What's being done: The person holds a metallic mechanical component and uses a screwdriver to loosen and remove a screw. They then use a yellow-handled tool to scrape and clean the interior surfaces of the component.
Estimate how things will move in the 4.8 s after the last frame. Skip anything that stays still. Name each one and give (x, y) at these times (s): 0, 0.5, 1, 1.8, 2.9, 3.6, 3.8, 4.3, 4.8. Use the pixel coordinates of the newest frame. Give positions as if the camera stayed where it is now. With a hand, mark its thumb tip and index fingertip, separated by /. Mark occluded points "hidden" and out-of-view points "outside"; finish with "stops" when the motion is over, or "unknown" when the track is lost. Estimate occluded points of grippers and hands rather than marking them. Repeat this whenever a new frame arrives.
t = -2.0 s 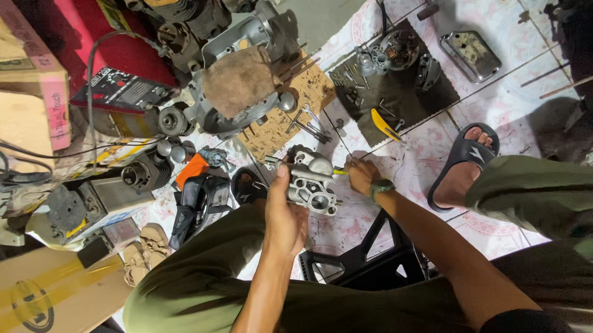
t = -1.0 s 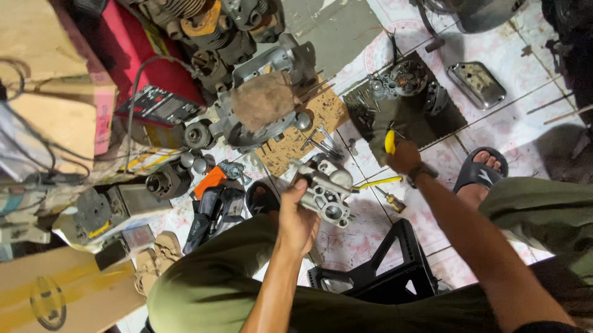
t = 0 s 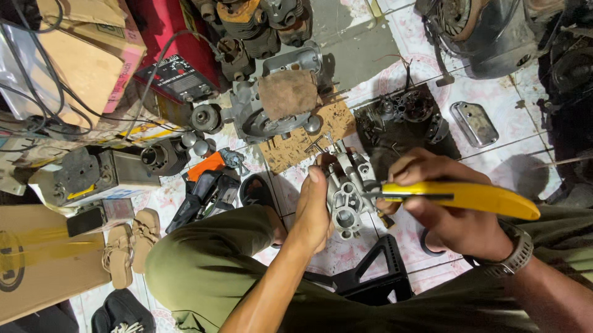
silver metal carburetor body: (348, 192) (346, 184) (349, 182) (356, 180) stops
yellow utility knife: (456, 196) (426, 214) (417, 241) (401, 247) (406, 253) (407, 253) (408, 252) (414, 257) (414, 260)
left hand: (313, 172)/(350, 161) (308, 153)/(360, 156) (304, 148)/(366, 152) (307, 149)/(356, 136) (304, 155)/(372, 154) (307, 156)/(362, 143) (307, 155)/(362, 141) (302, 159)/(363, 145) (301, 162)/(370, 152)
right hand: (408, 209)/(403, 188) (387, 229)/(390, 201) (385, 244)/(392, 223) (371, 249)/(388, 230) (375, 252)/(395, 237) (369, 249)/(389, 234) (370, 247)/(393, 235) (376, 252)/(393, 237) (375, 252)/(393, 237)

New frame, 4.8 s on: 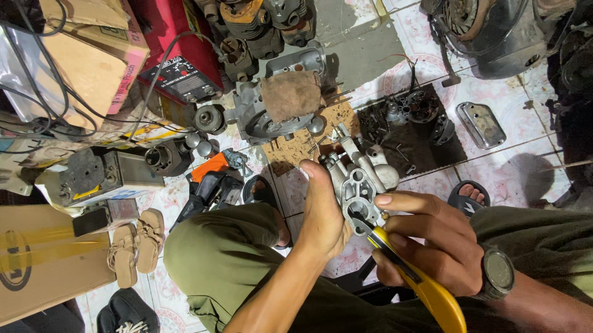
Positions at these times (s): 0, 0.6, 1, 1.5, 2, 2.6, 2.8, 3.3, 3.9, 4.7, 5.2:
silver metal carburetor body: (362, 188) (363, 190) (363, 191) (362, 192) (363, 192) (352, 188) (349, 186) (348, 190) (354, 193) (372, 179) (367, 170)
yellow utility knife: (419, 280) (418, 282) (419, 280) (421, 275) (425, 271) (474, 250) (469, 244) (466, 238) (511, 177) (407, 160) (395, 160)
left hand: (303, 168)/(373, 158) (305, 169)/(375, 162) (305, 172)/(369, 155) (305, 168)/(369, 162) (308, 169)/(338, 145) (298, 165)/(359, 154) (298, 163)/(359, 149) (298, 167)/(356, 151) (323, 169)/(344, 160) (392, 209)/(366, 157) (385, 193)/(362, 146)
right hand: (378, 262)/(396, 246) (376, 267)/(395, 249) (374, 266)/(392, 250) (375, 266)/(387, 246) (375, 259)/(386, 240) (431, 249)/(445, 226) (422, 242)/(434, 216) (420, 235)/(433, 207) (459, 152)/(467, 137) (405, 174)/(418, 167) (389, 174)/(403, 167)

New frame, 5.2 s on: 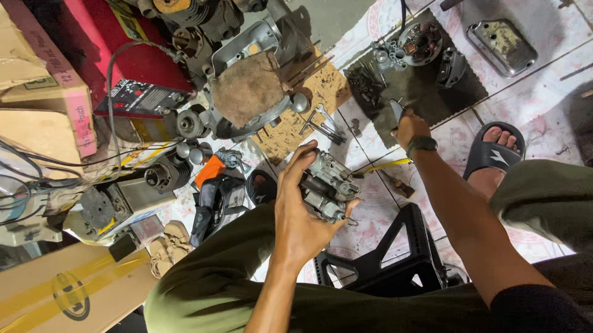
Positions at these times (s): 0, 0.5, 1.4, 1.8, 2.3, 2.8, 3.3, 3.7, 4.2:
silver metal carburetor body: (328, 186) (331, 213) (346, 194) (332, 187) (323, 177) (313, 175) (309, 182) (311, 184) (318, 196)
yellow utility knife: (398, 115) (395, 142) stops
yellow and black screwdriver: (398, 185) (398, 185) (398, 185) (398, 185) (398, 185) (383, 186) (395, 229) (398, 221) (416, 213)
left hand: (356, 205)/(313, 160) (356, 228)/(314, 189) (354, 247)/(311, 173) (314, 191)/(310, 169) (298, 173)/(305, 168) (283, 168)/(311, 163) (274, 179)/(303, 167) (277, 180)/(313, 168) (271, 194)/(303, 170)
right hand: (394, 135)/(409, 121) (335, 135)/(340, 148) (374, 217)/(368, 189) (352, 202)/(350, 176) (402, 184)/(406, 183) (380, 200)/(383, 184) (405, 249)/(389, 219) (388, 233)/(388, 216) (402, 224)/(403, 202)

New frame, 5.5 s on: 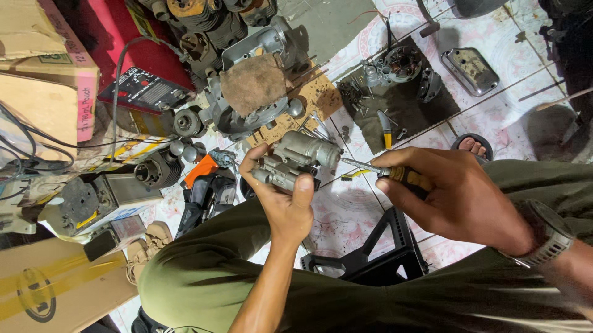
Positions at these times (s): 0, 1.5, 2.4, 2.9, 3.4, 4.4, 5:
silver metal carburetor body: (296, 163) (301, 172) (300, 175) (298, 172) (339, 178) (346, 185) (346, 185)
yellow and black screwdriver: (400, 176) (406, 181) (429, 183) (429, 171) (451, 155) (408, 158) (405, 160)
left hand: (305, 180)/(265, 153) (320, 196)/(279, 154) (319, 198)/(278, 163) (308, 191)/(274, 163) (303, 178)/(327, 163) (308, 174)/(340, 169) (308, 173)/(341, 168)
right hand: (384, 192)/(380, 171) (385, 185)/(377, 196) (384, 203)/(378, 168) (397, 188)/(380, 162) (405, 190)/(427, 135) (410, 187)/(396, 143) (407, 182)/(394, 142)

